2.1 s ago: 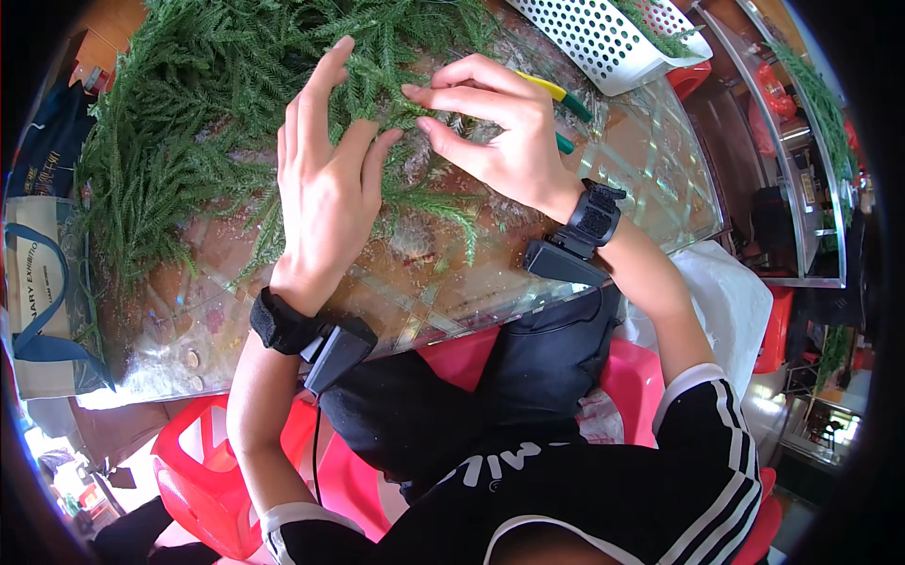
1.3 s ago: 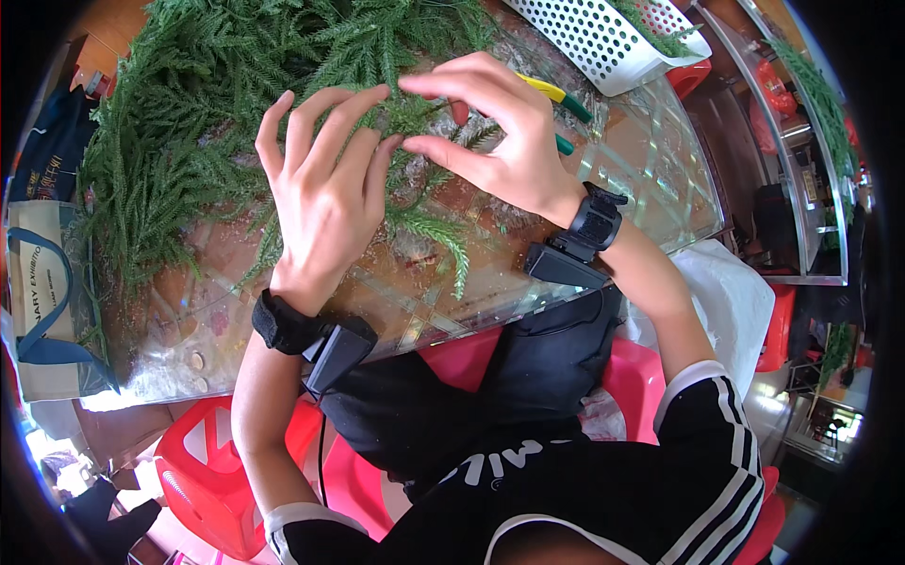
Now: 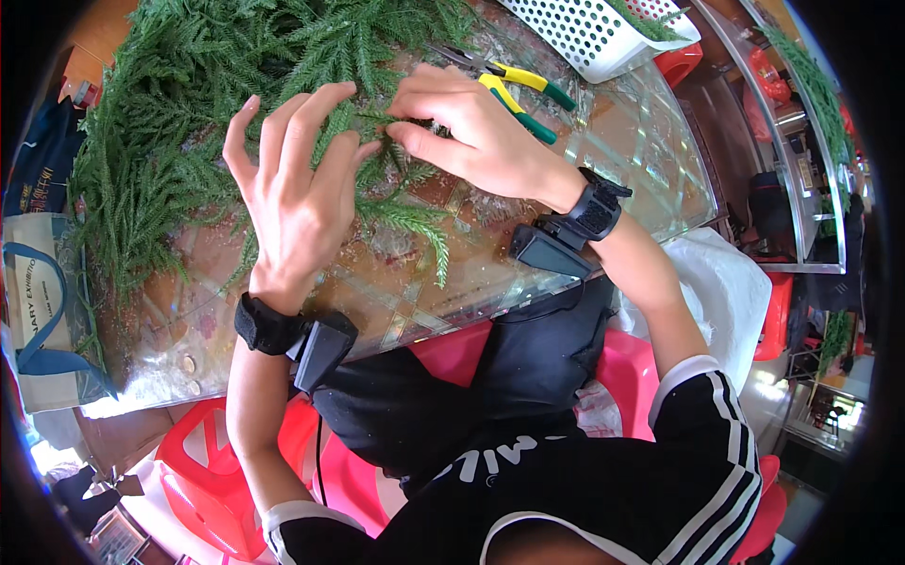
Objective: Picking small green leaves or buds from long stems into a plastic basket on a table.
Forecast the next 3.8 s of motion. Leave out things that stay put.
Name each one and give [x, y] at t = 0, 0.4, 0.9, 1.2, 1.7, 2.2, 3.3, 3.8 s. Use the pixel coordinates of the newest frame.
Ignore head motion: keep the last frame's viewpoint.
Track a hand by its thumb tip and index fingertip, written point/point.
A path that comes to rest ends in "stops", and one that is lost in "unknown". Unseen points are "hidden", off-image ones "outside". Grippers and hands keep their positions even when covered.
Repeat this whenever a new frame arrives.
green fir sprig: [379, 162] [387, 159] [406, 168] [396, 167] [394, 167] [400, 168] [371, 139] [378, 137]
left hand: [359, 147]/[347, 144] [361, 149]/[347, 138] [382, 168]/[391, 139] [362, 172]/[385, 140] [360, 175]/[383, 138] [378, 176]/[380, 149] [361, 126]/[352, 134] [367, 136]/[360, 128]
right hand: [394, 141]/[400, 124] [389, 127]/[392, 145] [390, 128]/[387, 137] [398, 114]/[388, 125] [403, 152]/[410, 144] [400, 159]/[391, 138] [388, 141]/[396, 117] [392, 140]/[386, 102]

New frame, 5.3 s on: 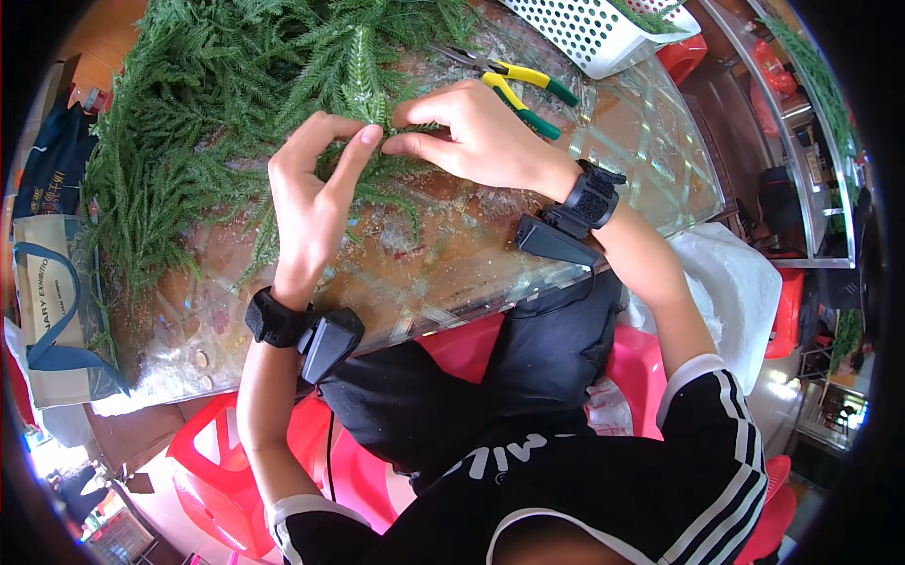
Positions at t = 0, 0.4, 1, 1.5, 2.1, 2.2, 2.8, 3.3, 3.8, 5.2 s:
green fir sprig: [379, 147] [381, 142] [392, 130] [394, 131] [395, 144] [395, 147] [383, 153] [407, 165] [407, 171] [375, 146]
left hand: [370, 130]/[359, 137] [373, 136]/[363, 176] [380, 124]/[371, 125] [383, 134]/[375, 123] [390, 139]/[383, 142] [393, 141]/[380, 138] [364, 139]/[362, 118] [362, 142]/[362, 119] [366, 169]/[399, 128] [357, 122]/[352, 165]
right hand: [402, 151]/[401, 134] [413, 148]/[405, 137] [406, 131]/[418, 117] [409, 101]/[406, 88] [413, 118]/[402, 104] [412, 116]/[403, 100] [402, 129]/[396, 116] [400, 116]/[388, 130] [404, 148]/[391, 149] [407, 158]/[394, 145]

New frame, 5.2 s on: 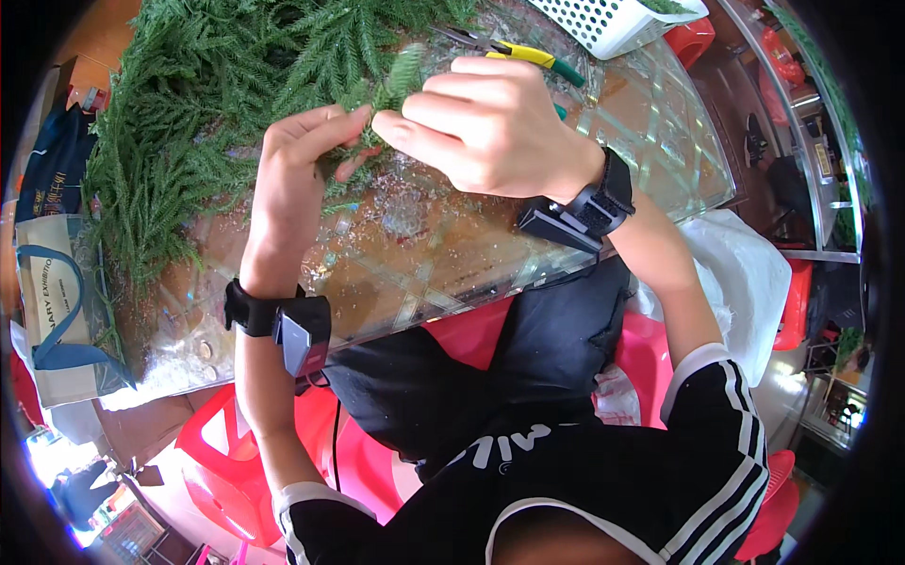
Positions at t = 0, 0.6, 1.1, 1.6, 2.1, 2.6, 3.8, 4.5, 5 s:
green fir sprig: [373, 130] [375, 115] [371, 131] [374, 138] [381, 137] [382, 134] [377, 131] [391, 153] [399, 160]
left hand: [354, 106]/[350, 149] [361, 113]/[360, 113] [350, 109]/[353, 113] [349, 100]/[350, 119] [361, 110]/[353, 114] [369, 126]/[356, 132] [363, 118]/[351, 117] [364, 122]/[357, 109] [372, 148]/[390, 126]
right hand: [407, 141]/[393, 128] [400, 118]/[408, 94] [399, 106]/[395, 57] [401, 110]/[399, 76] [404, 102]/[398, 87] [401, 116]/[395, 94] [397, 111]/[386, 94] [395, 111]/[370, 117] [398, 147]/[402, 147]

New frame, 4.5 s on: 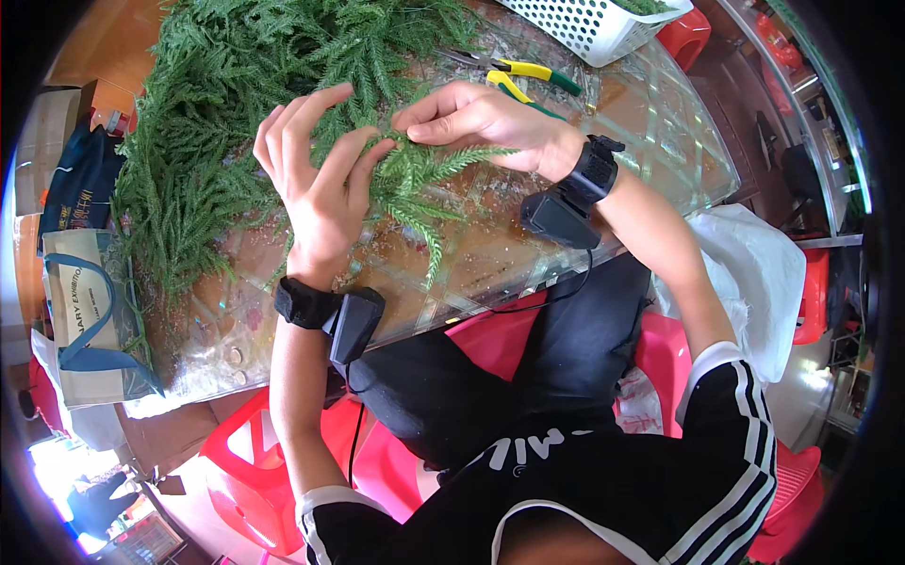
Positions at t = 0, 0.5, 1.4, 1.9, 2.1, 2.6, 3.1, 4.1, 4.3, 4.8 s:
green fir sprig: [406, 167] [414, 173] [394, 166] [372, 160] [372, 155] [383, 149] [389, 149] [396, 158] [390, 153] [387, 154]
left hand: [379, 140]/[373, 129] [389, 164]/[403, 143] [371, 152]/[368, 141] [359, 147]/[372, 172] [357, 142]/[378, 166] [372, 134]/[388, 151] [375, 131]/[392, 149] [381, 127]/[395, 166] [376, 117]/[390, 156] [372, 118]/[379, 166]
right hand: [407, 129]/[385, 135] [412, 161]/[416, 162] [407, 156]/[391, 144] [414, 161]/[393, 152] [412, 152]/[394, 143] [401, 150]/[402, 124] [402, 147]/[401, 126] [409, 159]/[405, 150] [409, 147]/[404, 142] [409, 139]/[403, 135]

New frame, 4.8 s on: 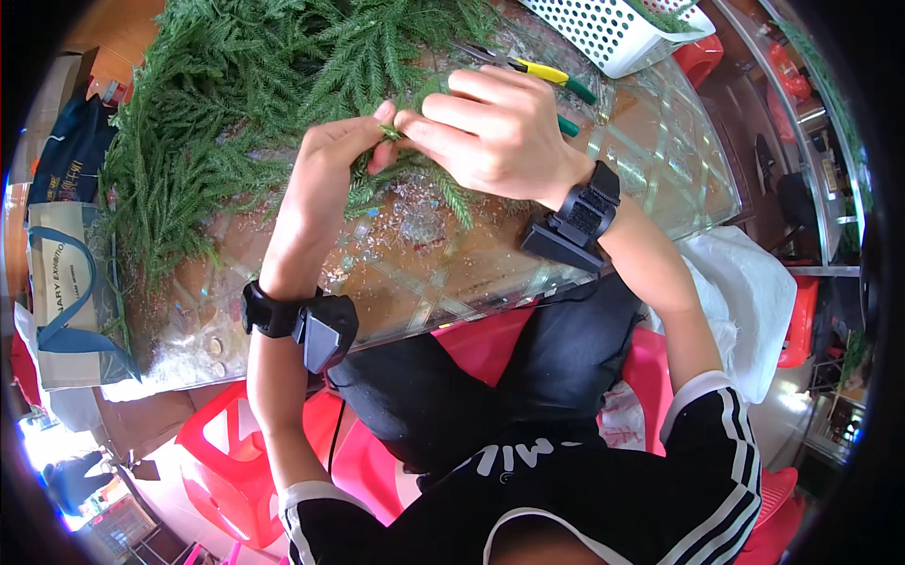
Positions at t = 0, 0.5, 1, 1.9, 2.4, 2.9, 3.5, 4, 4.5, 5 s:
green fir sprig: [396, 144] [407, 129] [409, 122] [399, 116] [387, 118] [383, 117] [397, 123] [403, 131] [413, 124] [416, 122]
left hand: [384, 104]/[386, 156] [400, 117]/[400, 133] [390, 128]/[378, 121] [375, 113]/[360, 113] [393, 121]/[357, 107] [377, 127]/[352, 116] [387, 117]/[358, 118] [407, 141]/[386, 131] [410, 133]/[397, 114] [410, 135]/[397, 116]
right hand: [421, 131]/[416, 126] [421, 126]/[425, 103] [424, 100]/[421, 70] [445, 91]/[432, 50] [442, 97]/[434, 92] [457, 103]/[433, 100] [441, 101]/[424, 81] [408, 132]/[413, 103] [419, 112]/[420, 86] [423, 110]/[412, 53]

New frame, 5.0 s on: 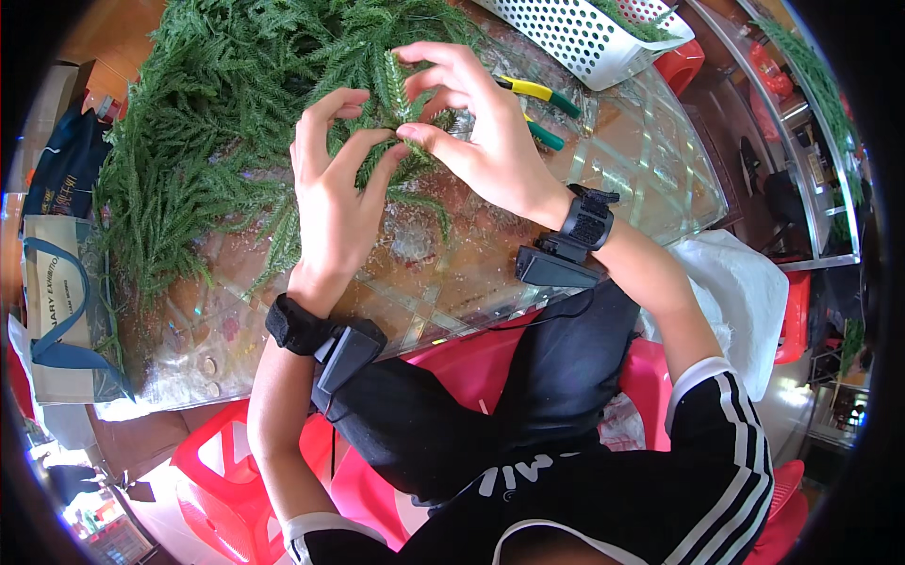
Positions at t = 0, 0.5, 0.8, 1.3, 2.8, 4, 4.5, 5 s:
green fir sprig: [403, 141] [404, 141] [402, 140] [404, 143] [398, 149] [398, 159] [395, 168] [406, 171]
left hand: [397, 154]/[384, 136] [395, 148]/[382, 129] [391, 144]/[380, 115] [389, 145]/[393, 109] [380, 146]/[393, 112] [377, 139]/[378, 120] [377, 143]/[372, 133] [384, 149]/[381, 139]
right hand: [410, 129]/[399, 74] [411, 132]/[404, 75] [412, 131]/[407, 73] [413, 134]/[405, 76] [413, 138]/[405, 78] [404, 143]/[392, 98] [397, 147]/[385, 113] [409, 138]/[409, 134]

